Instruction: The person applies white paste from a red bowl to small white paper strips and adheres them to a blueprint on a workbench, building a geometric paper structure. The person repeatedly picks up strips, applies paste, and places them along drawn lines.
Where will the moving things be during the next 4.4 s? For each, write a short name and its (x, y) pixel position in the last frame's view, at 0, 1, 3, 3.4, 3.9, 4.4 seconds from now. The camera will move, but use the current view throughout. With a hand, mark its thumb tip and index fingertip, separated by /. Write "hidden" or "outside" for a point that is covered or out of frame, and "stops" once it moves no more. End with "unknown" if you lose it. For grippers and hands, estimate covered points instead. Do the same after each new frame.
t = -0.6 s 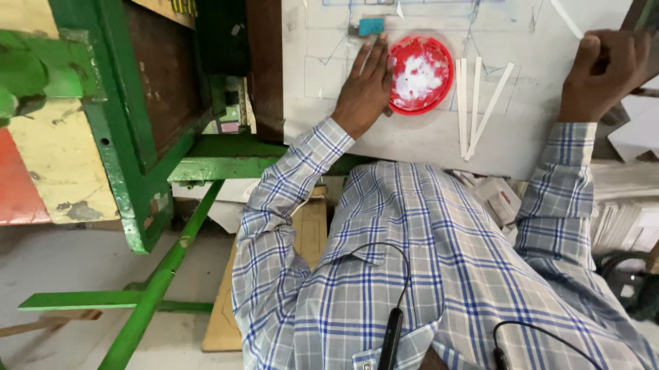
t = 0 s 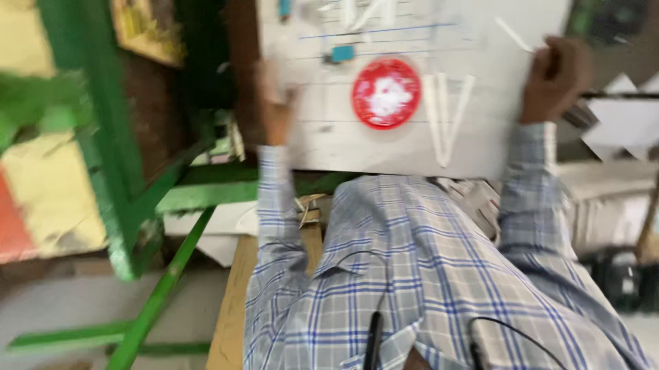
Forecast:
left hand: (300, 81)/(265, 53) (426, 182)/(425, 122) (264, 167)/(234, 85) (250, 208)/(197, 136) (236, 169)/(225, 183) (315, 136)/(330, 81)
right hand: (549, 46)/(551, 39) (459, 86)/(428, 50) (263, 167)/(237, 51) (280, 253)/(234, 152) (328, 297)/(265, 244) (327, 174)/(279, 101)

